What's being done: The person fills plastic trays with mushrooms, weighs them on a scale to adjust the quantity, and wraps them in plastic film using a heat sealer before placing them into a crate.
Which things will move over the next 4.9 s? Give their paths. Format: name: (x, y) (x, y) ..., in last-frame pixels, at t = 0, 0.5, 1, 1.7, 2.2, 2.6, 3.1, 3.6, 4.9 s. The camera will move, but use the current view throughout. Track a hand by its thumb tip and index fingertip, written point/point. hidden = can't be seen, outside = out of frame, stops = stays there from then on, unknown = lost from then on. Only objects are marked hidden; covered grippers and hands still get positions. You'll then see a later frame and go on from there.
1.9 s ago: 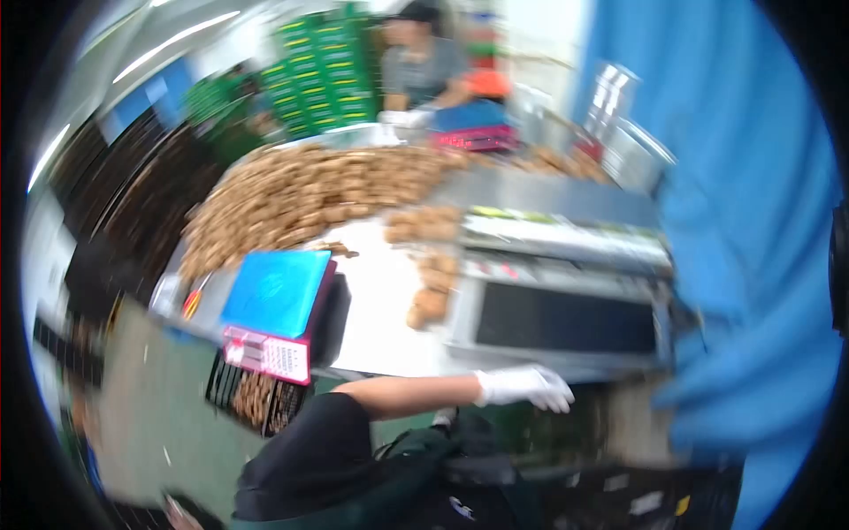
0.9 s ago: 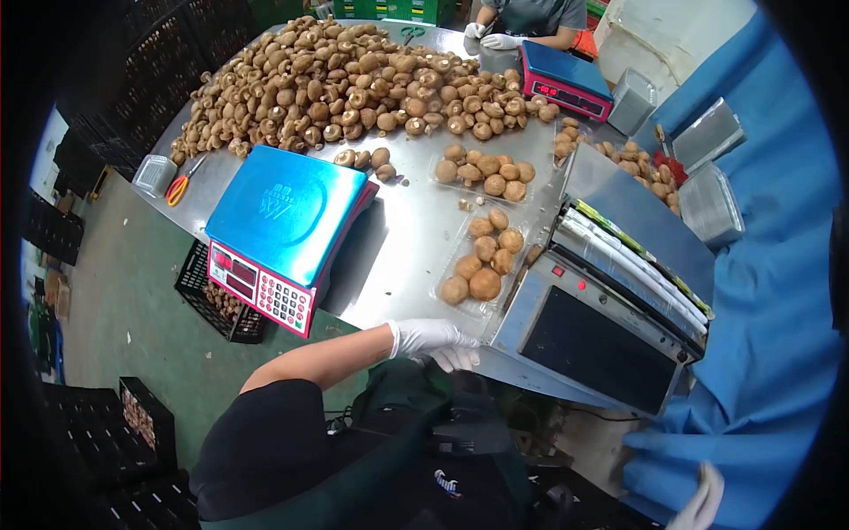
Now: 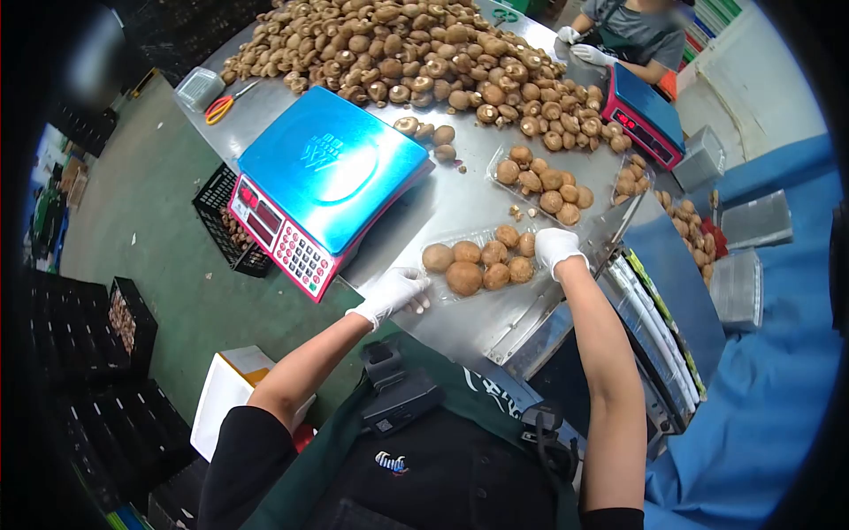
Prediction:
clear plastic tray of mushrooms: (480, 261) (475, 229) (369, 164) (336, 154) (340, 152) (346, 154) (348, 147) (321, 136) (347, 149)
brown mushroom: (494, 253) (494, 217) (377, 154) (347, 143) (347, 141) (355, 143) (352, 107) (242, 120) hidden
brown mushroom: hidden hidden hidden hidden hidden hidden hidden (421, 70) (401, 80)
brown mushroom: (436, 258) (420, 222) (317, 153) hidden hidden hidden hidden (301, 144) (301, 144)
left hand: (429, 279)/(428, 291) (407, 253)/(405, 266) (296, 172)/(293, 187) (298, 140)/(297, 119) (306, 138)/(300, 110) (330, 167)/(328, 127) (328, 161)/(322, 120) (250, 122)/(250, 105) (314, 136)/(311, 112)
right hand: (544, 246)/(542, 246) (564, 216)/(566, 214) (448, 164)/(452, 172) (356, 179)/(349, 146) (371, 143)/(353, 114) (369, 152)/(365, 127) (360, 100)/(361, 99) (429, 80)/(425, 79) (410, 57)/(398, 78)

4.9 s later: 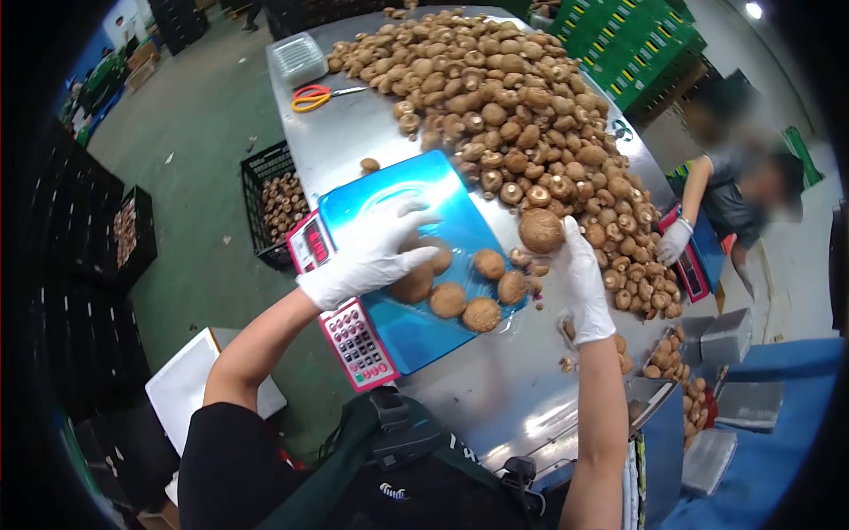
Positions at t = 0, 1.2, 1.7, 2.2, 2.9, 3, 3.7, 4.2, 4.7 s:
clear plastic tray of mushrooms: (454, 278) (458, 274) (462, 263) (462, 263) (450, 274) (449, 274) (449, 276) (454, 279) (458, 276)
brown mushroom: (540, 231) (469, 272) stops
brown mushroom: hidden hidden hidden hidden (523, 255) (523, 255) (525, 255) (561, 246) (516, 250)
left hand: (429, 254)/(435, 221) (429, 278)/(435, 234) (247, 175)/(265, 166) (313, 192)/(323, 183) (410, 260)/(419, 220) (409, 260)/(419, 220) (414, 260)/(421, 218) (413, 261)/(417, 215) (410, 249)/(414, 217)
right hand: (567, 221)/(537, 223) (492, 252)/(494, 221) (585, 294)/(574, 280) (552, 298)/(543, 289) (545, 286)/(552, 278) (533, 286)/(540, 281) (525, 267)/(529, 242) (573, 250)/(552, 243) (522, 259)/(526, 245)

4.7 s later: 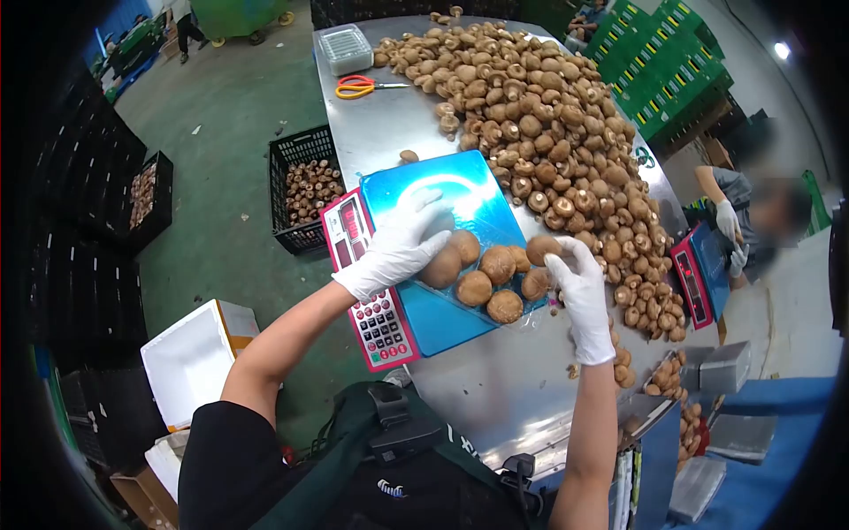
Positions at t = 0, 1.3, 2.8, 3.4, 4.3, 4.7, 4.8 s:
brown mushroom: (436, 225) (436, 225) (436, 225) (439, 205) hidden hidden hidden
left hand: (444, 237)/(451, 207) (443, 242)/(464, 230) (407, 217)/(404, 217) (436, 227)/(449, 192) (324, 135)/(319, 138) (317, 180)/(321, 180) (332, 179)/(337, 177)
right hand: (547, 258)/(551, 246) (486, 243)/(498, 232) (549, 307)/(546, 308) (548, 314)/(546, 312) (578, 255)/(594, 242) (588, 240)/(589, 236) (596, 239)/(584, 235)

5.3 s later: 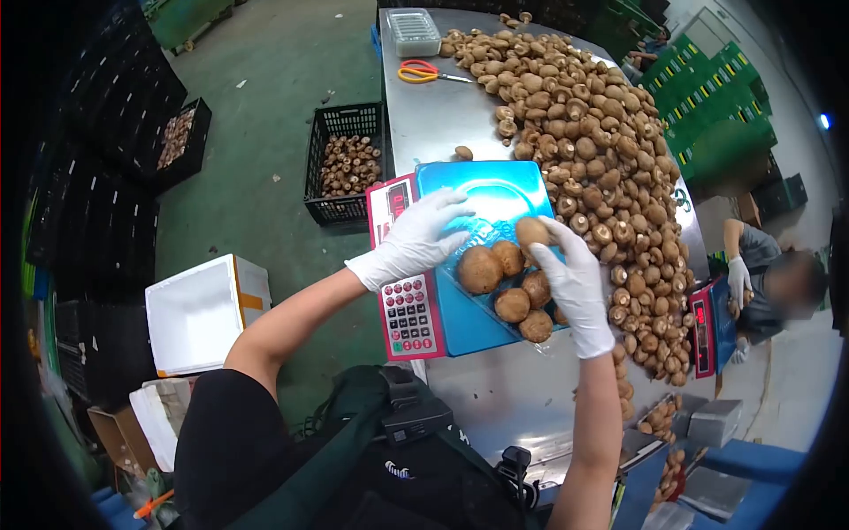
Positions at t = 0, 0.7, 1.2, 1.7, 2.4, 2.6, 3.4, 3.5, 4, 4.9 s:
clear plastic tray of mushrooms: (517, 282) (516, 278) (519, 280) (538, 298) (640, 506) (631, 520) outside stops
brown mushroom: (536, 288) (536, 288) (539, 287) (558, 305) (645, 516) (634, 529) outside stops
brown mushroom: (533, 235) (486, 233) (497, 232) (521, 245) (664, 482) (654, 502) (646, 513) stops
clear plastic wrapping film: hidden hidden hidden hidden hidden hidden outside outside outside (624, 525)
left hand: (466, 238)/(472, 212) (362, 155)/(367, 142) (447, 212)/(442, 207) (486, 241)/(480, 240) (654, 461)/(653, 454) (645, 483)/(644, 475) (612, 501)/(610, 491) (607, 511)/(603, 499) (605, 517)/(592, 518) (660, 500)/(653, 494)
right hand: (537, 246)/(546, 221) (633, 292)/(631, 276) (582, 331)/(577, 326) (582, 353)/(582, 352) outside outside outside outside outside outside

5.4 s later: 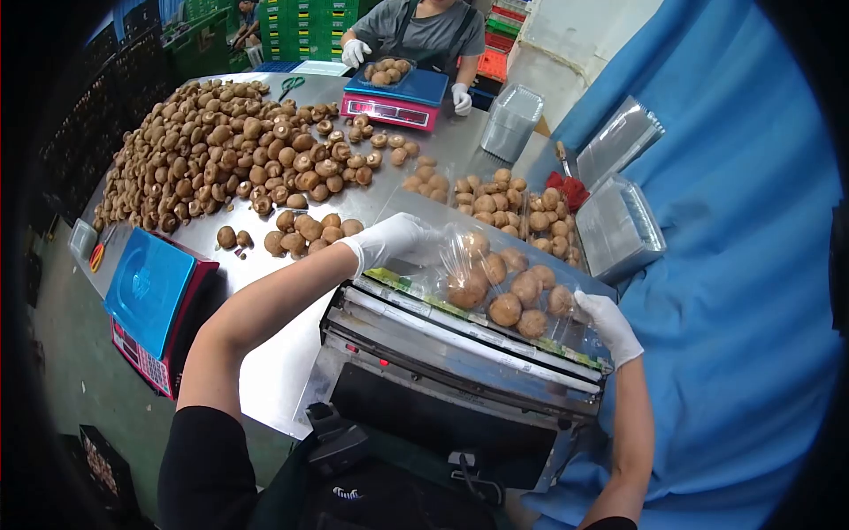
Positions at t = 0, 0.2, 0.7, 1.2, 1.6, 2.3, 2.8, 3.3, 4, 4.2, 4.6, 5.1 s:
clear plastic tray of mushrooms: (504, 281) (507, 287) (516, 315) (446, 426) (446, 424) (400, 472) (302, 412) (297, 447) hidden hidden hidden outside
brown mushroom: (524, 288) (524, 289) (538, 321) (464, 433) (465, 429) (391, 434) (317, 431) (304, 464) hidden hidden hidden hidden
brown mushroom: (471, 245) (470, 249) (479, 265) (407, 391) (406, 388) (363, 447) (270, 361) (239, 374) hidden hidden hidden hidden
clear plastic wrapping film: (491, 289) (496, 294) (508, 315) (446, 419) (445, 421) (402, 466) (322, 407) (330, 419) hidden hidden outside outside
left hand: (446, 232)/(445, 244) (433, 240)/(429, 254) (443, 233)/(447, 256) (371, 373)/(373, 383) (361, 356)/(351, 363) (369, 440)/(391, 455) (265, 328)/(302, 333) (261, 310)/(300, 315) unknown
right hand: (577, 293)/(568, 304) (576, 306)/(571, 313) (604, 328)/(589, 343) (532, 438)/(521, 453) (541, 426)/(540, 439) (509, 442)/(483, 435) (427, 394)/(399, 394) (433, 463)/(427, 439) unknown

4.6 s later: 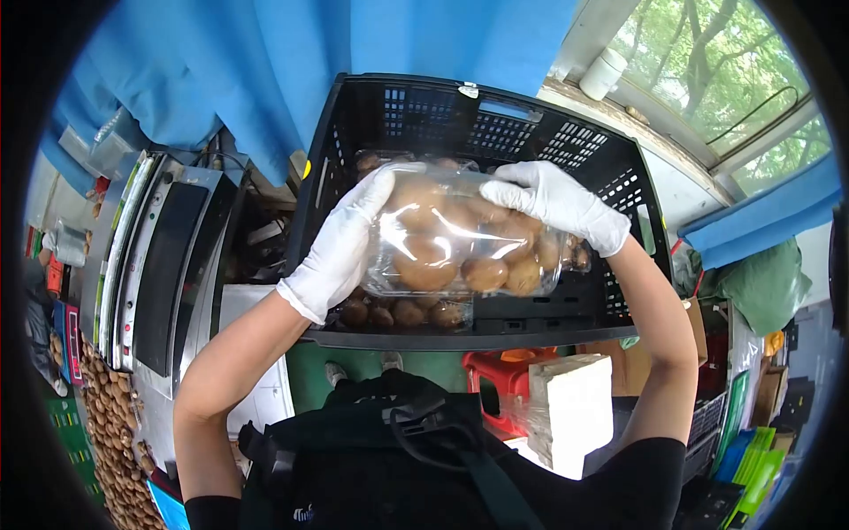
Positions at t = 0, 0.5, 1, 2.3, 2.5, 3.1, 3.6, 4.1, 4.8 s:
clear plastic tray of mushrooms: (462, 236) (558, 294) (553, 299) hidden hidden hidden hidden hidden hidden
clear plastic tray of mushrooms: (122, 392) (122, 392) (122, 392) (122, 392) (122, 392) (119, 397) (129, 386) (96, 399) (89, 262)
clear plastic wrapping film: (462, 236) (558, 294) (553, 299) hidden hidden hidden hidden hidden hidden
left hand: (386, 167)/(423, 166) (428, 239)/(424, 196) (431, 248)/(426, 211) (90, 309)/(95, 290) (105, 397)/(106, 392) (140, 429)/(142, 430) (145, 427)/(147, 427) (114, 444)/(115, 442) (83, 315)/(85, 317)
right hand: (488, 194)/(491, 186) (563, 269)/(570, 264) (560, 279)/(572, 266) (408, 113)/(410, 117) (112, 208)/(133, 196) (96, 361)/(98, 358) (118, 350)/(122, 347) (85, 349)/(85, 346) (100, 215)/(101, 214)

